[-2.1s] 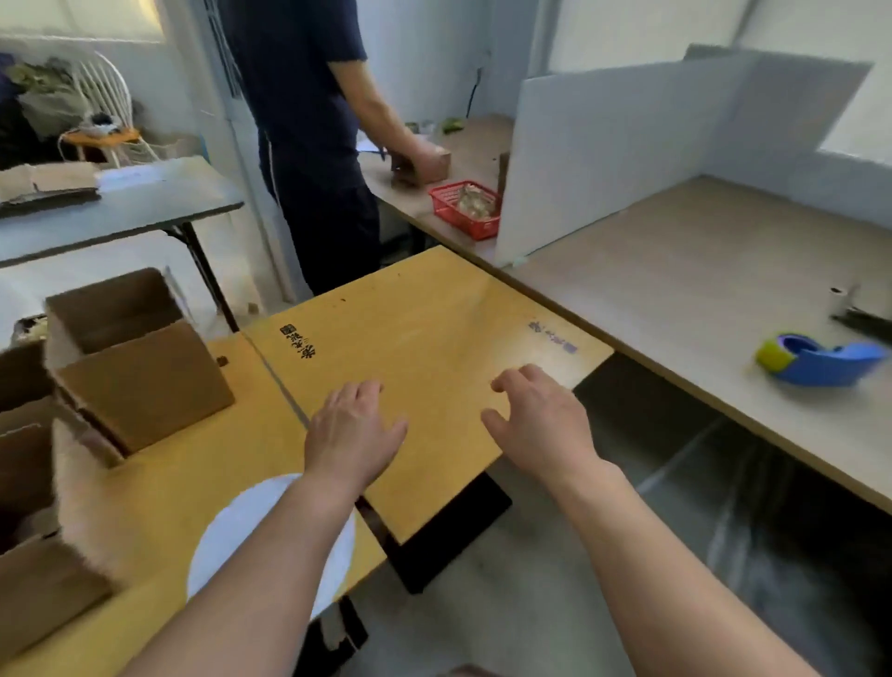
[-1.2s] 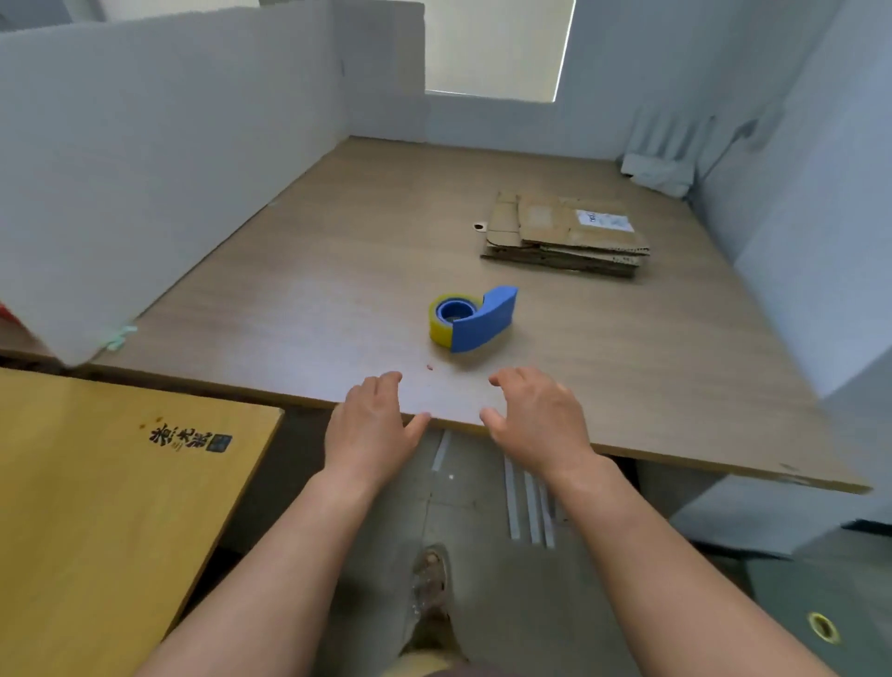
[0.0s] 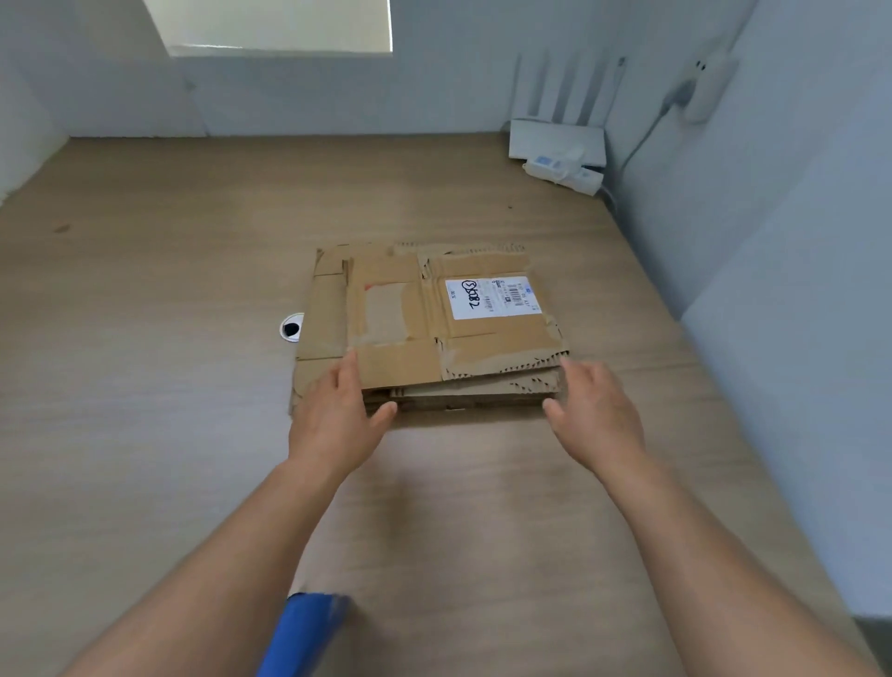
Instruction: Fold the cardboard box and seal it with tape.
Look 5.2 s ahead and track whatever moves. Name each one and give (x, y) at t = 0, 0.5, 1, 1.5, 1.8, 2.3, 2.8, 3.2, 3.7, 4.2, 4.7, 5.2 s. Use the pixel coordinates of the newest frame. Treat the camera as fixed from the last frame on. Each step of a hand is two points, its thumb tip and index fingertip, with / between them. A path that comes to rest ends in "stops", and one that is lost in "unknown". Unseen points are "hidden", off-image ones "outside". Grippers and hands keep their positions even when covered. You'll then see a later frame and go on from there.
small brown cardboard box: (453, 315) (460, 315) (442, 352) (476, 619) (525, 649) (507, 673) (512, 672) (499, 630) (490, 597) (501, 626) (503, 598) (510, 583)
left hand: (391, 394)/(344, 342) (413, 376)/(365, 352) (288, 362)/(295, 371) (347, 591)/(353, 524) outside/(398, 597) outside outside (436, 582)/(341, 503) (383, 535)/(387, 533) (377, 550)/(428, 568) (378, 565)/(431, 558) (355, 504)/(420, 517)
right hand: (550, 394)/(565, 352) (534, 368)/(570, 323) (593, 345)/(597, 342) (560, 525)/(575, 527) (617, 476)/(628, 491) (556, 490)/(611, 401) (595, 483)/(578, 505) (580, 546)/(567, 528) (559, 558)/(583, 493) (587, 542)/(541, 567) (595, 555)/(539, 523) (610, 535)/(543, 529)

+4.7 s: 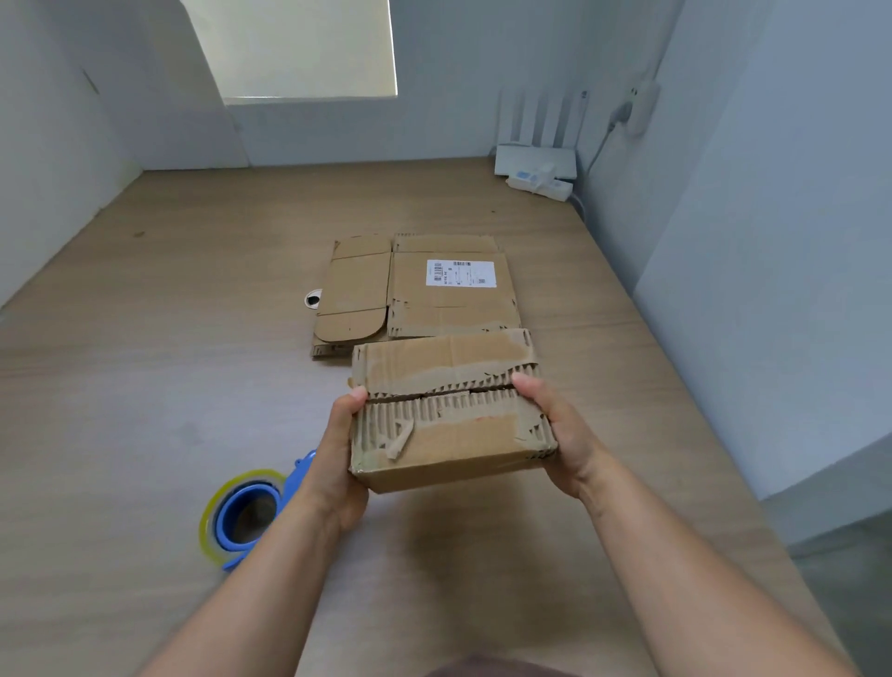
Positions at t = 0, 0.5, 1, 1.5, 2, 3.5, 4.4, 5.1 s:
small brown cardboard box: (449, 412) (456, 412) (460, 449) (460, 452) (455, 452) (466, 463) stops
blue tape dispenser with yellowish tape roll: (262, 514) (262, 514) (262, 514) (262, 514) (262, 514) (425, 429) (353, 431) (435, 418)
left hand: (367, 389)/(404, 396) (355, 370)/(402, 390) (402, 418)/(407, 431) (440, 453)/(409, 402) (375, 427)/(366, 404) (452, 456)/(410, 426) (414, 404)/(344, 427) (485, 409)/(437, 402)
right hand: (507, 379)/(485, 392) (519, 370)/(484, 388) (505, 416)/(499, 419) (502, 446)/(504, 389) (500, 440)/(499, 394) (511, 414)/(507, 359) (504, 397)/(507, 400) (569, 425)/(562, 431)

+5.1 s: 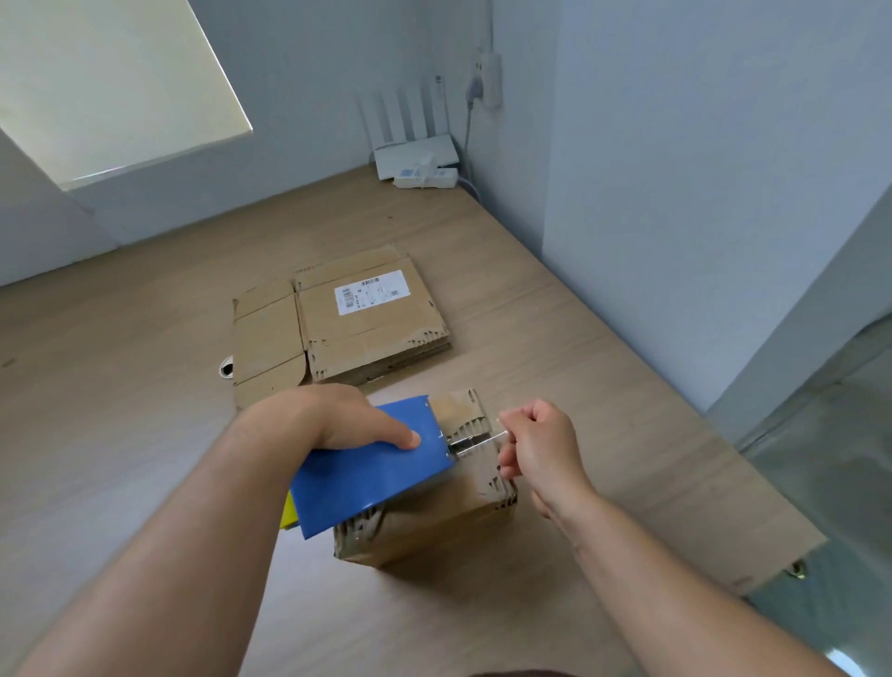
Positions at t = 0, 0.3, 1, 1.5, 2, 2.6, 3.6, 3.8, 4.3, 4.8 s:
small brown cardboard box: (429, 489) (429, 489) (429, 489) (420, 487) (401, 482) (400, 480) (411, 493) (409, 503) (419, 478) (407, 482)
blue tape dispenser with yellowish tape roll: (365, 465) (365, 459) (367, 457) (341, 458) (178, 558) (232, 521) (249, 537) stops
left hand: (418, 433)/(368, 443) (416, 430)/(370, 438) (418, 430)/(372, 436) (397, 428)/(360, 442) (244, 528)/(210, 548) (266, 505)/(247, 508) (379, 565)/(332, 482) (425, 589)/(339, 468) (436, 527)/(350, 467) (429, 523)/(401, 459)
right hand: (509, 413)/(504, 422) (503, 422)/(510, 432) (501, 405)/(505, 431) (469, 414)/(490, 443) (460, 412)/(480, 443) (461, 411)/(477, 443) (436, 402)/(464, 415) (397, 407)/(425, 410) (385, 464)/(437, 371) (416, 514)/(404, 443)

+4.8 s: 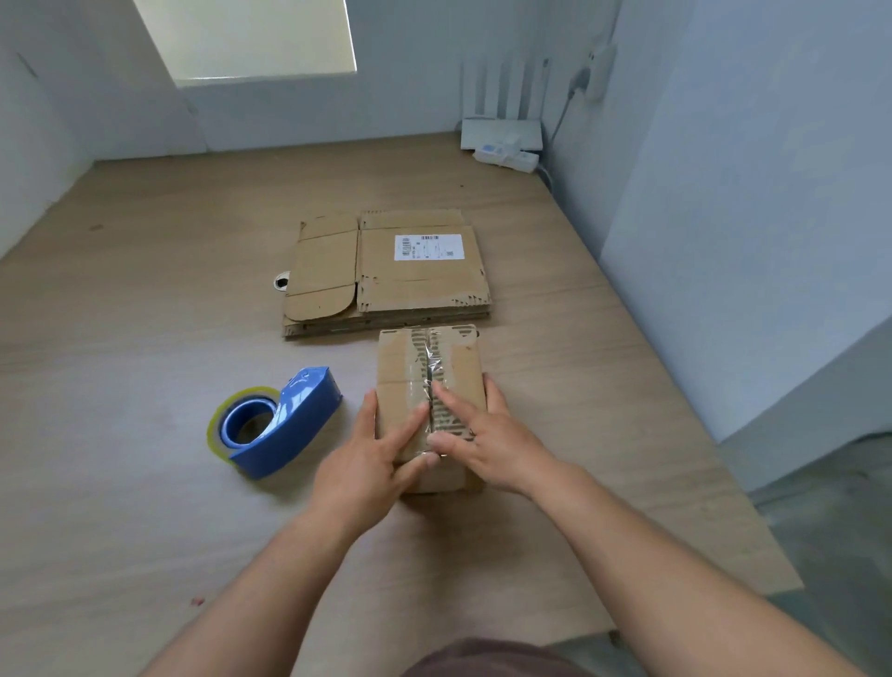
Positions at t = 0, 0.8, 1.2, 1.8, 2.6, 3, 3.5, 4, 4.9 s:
small brown cardboard box: (431, 402) (415, 385) (414, 382) (389, 387) (389, 387) (389, 387) (389, 387) (389, 387) (382, 380)
blue tape dispenser with yellowish tape roll: (276, 423) (276, 423) (271, 410) (331, 383) (197, 441) (293, 431) (223, 453) (247, 462) (328, 469)
left hand: (437, 449)/(426, 389) (329, 402)/(295, 370) (312, 417)/(277, 434) (318, 410)/(336, 390) (190, 453)/(216, 434) (295, 454)/(313, 429) (243, 447)/(240, 458) (287, 447)/(260, 461) (366, 436)/(334, 464)
right hand: (426, 440)/(431, 378) (438, 435)/(429, 388) (437, 429)/(429, 389) (397, 343)/(393, 315) (461, 352)/(453, 371) (389, 374)/(388, 387) (494, 369)/(495, 389) (485, 401)/(482, 419) (396, 405)/(479, 351)

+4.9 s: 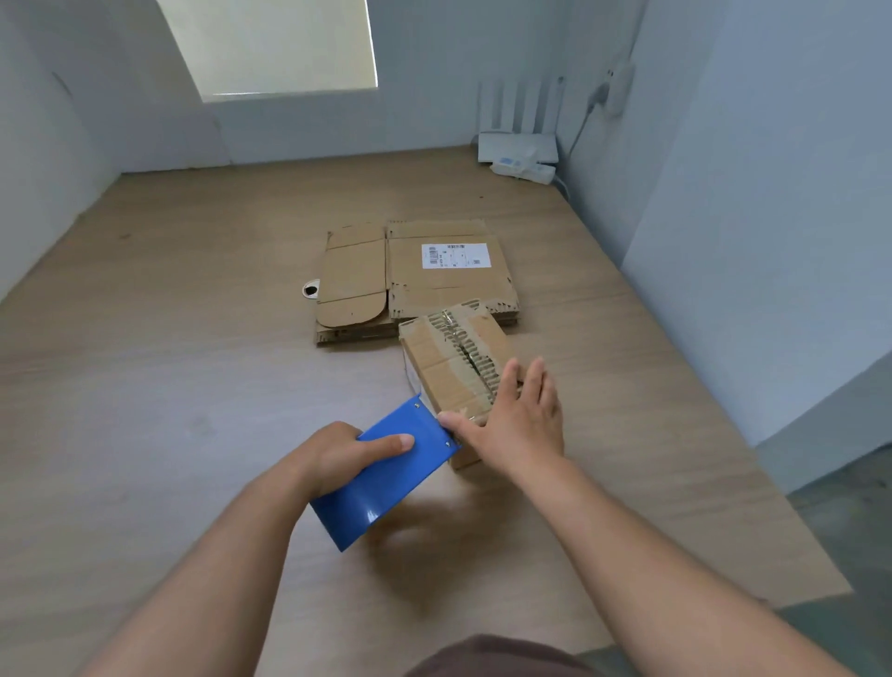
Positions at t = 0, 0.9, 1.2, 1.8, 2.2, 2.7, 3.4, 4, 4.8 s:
small brown cardboard box: (463, 377) (447, 380) (453, 382) (464, 369) (470, 370) (465, 372) (467, 381) (467, 376) (501, 376)
blue tape dispenser with yellowish tape roll: (382, 470) (321, 429) (332, 445) (328, 452) stops
left hand: (415, 438)/(381, 467) (360, 435)/(321, 424) (366, 451)/(327, 441) (433, 398)/(400, 386) (444, 399)/(404, 368) (433, 424)/(424, 367) (419, 423)/(426, 374) (443, 427)/(427, 377) (489, 384)/(407, 356)
right hand: (442, 408)/(520, 355) (437, 405)/(512, 355) (459, 394)/(513, 355) (471, 391)/(508, 393) (483, 400)/(505, 357) (502, 420)/(485, 364) (512, 416)/(486, 367) (484, 403)/(496, 361) (562, 353)/(586, 367)

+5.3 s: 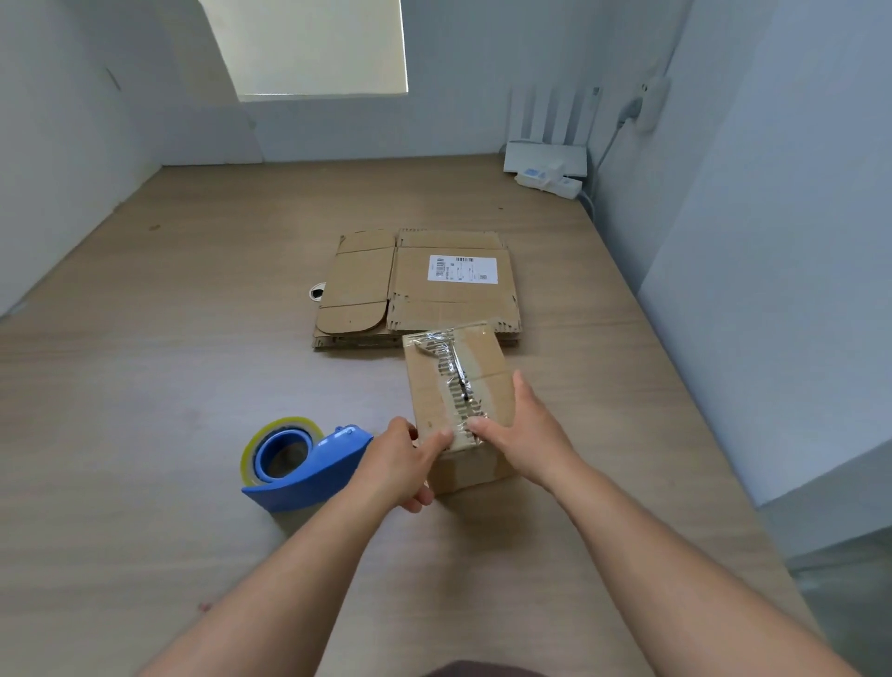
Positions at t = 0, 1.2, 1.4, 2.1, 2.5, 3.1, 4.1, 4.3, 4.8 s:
blue tape dispenser with yellowish tape roll: (304, 465) (366, 412) (364, 436) (285, 458) (315, 448) (328, 460) (292, 448) (294, 465) (295, 471)
left hand: (446, 424)/(416, 435) (366, 444)/(368, 404) (385, 448)/(379, 424) (334, 426)/(291, 448) (368, 416)/(306, 430) (380, 426)/(325, 443) (339, 438)/(307, 428) (337, 443)/(299, 441) (424, 417)/(411, 419)
right hand: (466, 417)/(516, 365) (413, 382)/(405, 371) (431, 381)/(432, 393) (549, 420)/(536, 444) (543, 429)/(532, 450) (492, 394)/(531, 378) (429, 413)/(474, 370) (471, 397)/(504, 365) (475, 412)/(510, 394)

